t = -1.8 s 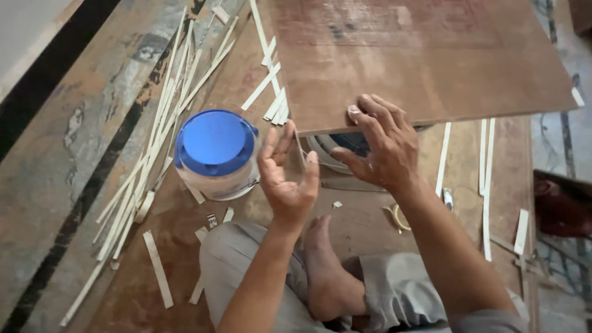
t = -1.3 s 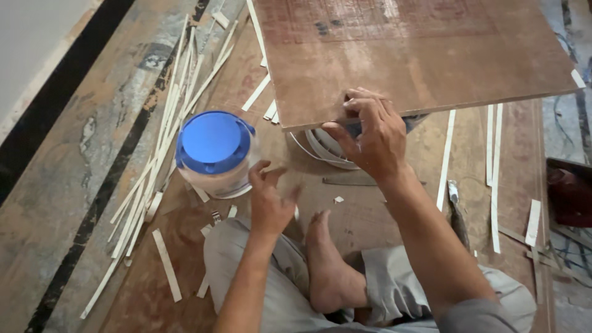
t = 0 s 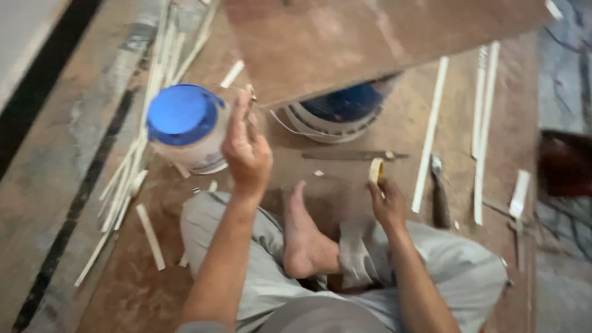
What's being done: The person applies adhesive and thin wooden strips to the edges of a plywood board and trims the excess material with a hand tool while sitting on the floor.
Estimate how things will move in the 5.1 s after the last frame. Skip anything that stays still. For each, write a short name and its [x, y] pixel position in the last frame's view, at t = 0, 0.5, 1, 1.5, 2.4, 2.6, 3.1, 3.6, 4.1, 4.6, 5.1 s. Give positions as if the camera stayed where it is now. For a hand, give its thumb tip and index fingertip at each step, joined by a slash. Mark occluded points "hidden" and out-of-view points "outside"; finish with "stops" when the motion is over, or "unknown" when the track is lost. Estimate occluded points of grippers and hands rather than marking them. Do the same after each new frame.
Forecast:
brown plywood board: [370, 32] [370, 32] [370, 32] [370, 32] [370, 32] [370, 32] [344, 13] [320, 3] outside outside [390, 27]
masking tape roll with yellow core: [376, 172] [312, 171] [276, 151] [265, 144] [268, 138] [267, 139] hidden hidden hidden [414, 117] [435, 128]
left hand: [256, 113]/[245, 91] [317, 195]/[301, 160] [275, 121]/[269, 119] [267, 91]/[265, 88] [270, 96]/[254, 67] [271, 88]/[257, 68] [269, 106]/[260, 71] [253, 91]/[254, 70] [255, 85]/[256, 68] [258, 86]/[263, 69] [244, 108]/[252, 87]
right hand: [370, 183]/[374, 183] [323, 185]/[321, 184] [280, 141]/[281, 148] [278, 132]/[277, 123] [278, 133]/[275, 127] [276, 137]/[273, 131] [275, 116]/[268, 112] [264, 112]/[268, 97] [265, 119]/[267, 111] [473, 105]/[445, 94] [456, 96]/[449, 97]

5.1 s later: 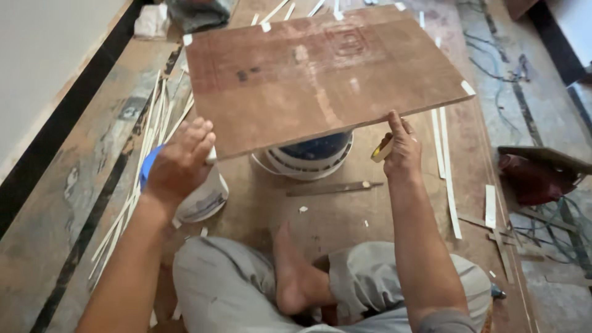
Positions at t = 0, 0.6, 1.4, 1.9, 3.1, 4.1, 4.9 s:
brown plywood board: [319, 76] [316, 78] [316, 78] [316, 78] [315, 77] [307, 73] [300, 59]
masking tape roll with yellow core: [382, 149] [316, 204] [297, 176] [300, 169] [293, 161] hidden [271, 197]
left hand: [209, 156]/[213, 138] [320, 222]/[295, 188] [300, 128]/[296, 123] [303, 125]/[301, 119] [285, 129]/[285, 115] [289, 128]/[289, 111] [292, 121]/[291, 107]
right hand: [395, 119]/[392, 121] [320, 221]/[338, 178] [305, 158]/[310, 147] [309, 158]/[315, 146] [301, 144]/[297, 149] [290, 142]/[289, 133] [280, 170]/[273, 177]

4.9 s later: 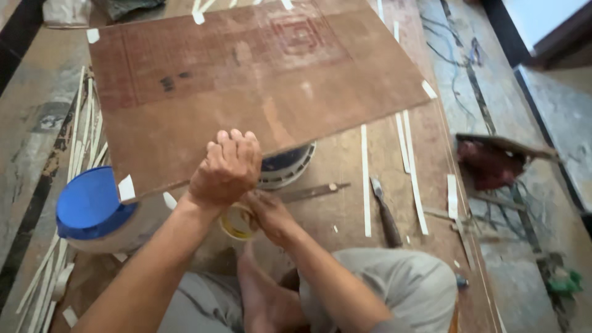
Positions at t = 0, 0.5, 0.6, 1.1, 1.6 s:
brown plywood board: [250, 79] [281, 90] stops
masking tape roll with yellow core: [238, 222] [354, 213] [354, 203] [353, 187] [352, 155]
left hand: [249, 148]/[245, 132] [350, 211]/[324, 163] [373, 226]/[347, 173] [370, 160]/[364, 158] [355, 115]/[348, 114]
right hand: [245, 192]/[238, 199] [356, 228]/[369, 190] [361, 225]/[375, 185] [361, 180]/[367, 163] [363, 148]/[367, 135]

